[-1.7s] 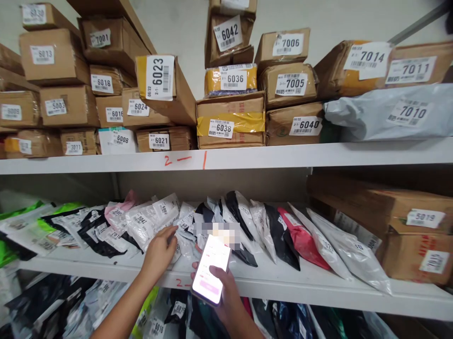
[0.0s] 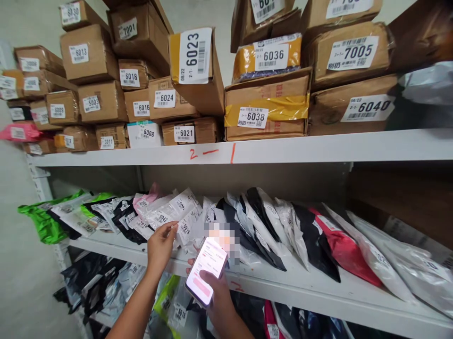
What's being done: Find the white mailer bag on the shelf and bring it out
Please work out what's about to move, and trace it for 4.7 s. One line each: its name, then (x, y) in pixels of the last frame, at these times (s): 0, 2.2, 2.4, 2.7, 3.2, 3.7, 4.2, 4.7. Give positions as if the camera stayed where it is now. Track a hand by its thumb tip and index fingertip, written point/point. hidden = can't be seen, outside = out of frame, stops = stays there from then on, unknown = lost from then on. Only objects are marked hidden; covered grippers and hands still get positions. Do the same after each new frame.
white mailer bag labeled 6019: (187, 229) (286, 321) outside outside hidden hidden hidden hidden
smartphone with lit screen: (207, 267) hidden outside hidden hidden hidden hidden hidden
left hand: (175, 225)/(176, 225) (274, 327)/(257, 311) outside/(306, 329) outside unknown

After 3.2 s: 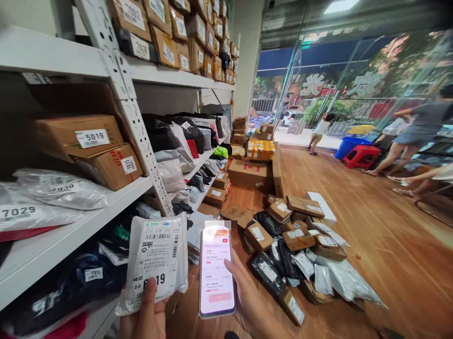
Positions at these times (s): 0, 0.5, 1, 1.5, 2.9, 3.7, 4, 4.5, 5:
white mailer bag labeled 6019: (156, 261) (193, 245) (200, 242) (200, 242) (219, 241) (265, 217) (269, 194) (347, 215) outside
smartphone with lit screen: (217, 269) (240, 256) (252, 259) (252, 260) (275, 263) (319, 248) (313, 215) (327, 203) (440, 264)
left hand: (153, 271)/(142, 257) (199, 253)/(178, 249) (201, 253)/(179, 246) (198, 254)/(176, 248) (223, 252)/(198, 246) (272, 223)/(248, 215) (269, 197)/(264, 194) unknown
right hand: (223, 258)/(217, 246) (246, 272)/(236, 240) (260, 278)/(245, 239) (262, 282)/(246, 239) (290, 291)/(266, 240) (339, 268)/(307, 230) (321, 225)/(308, 206) (324, 208)/(331, 201) outside/(452, 264)

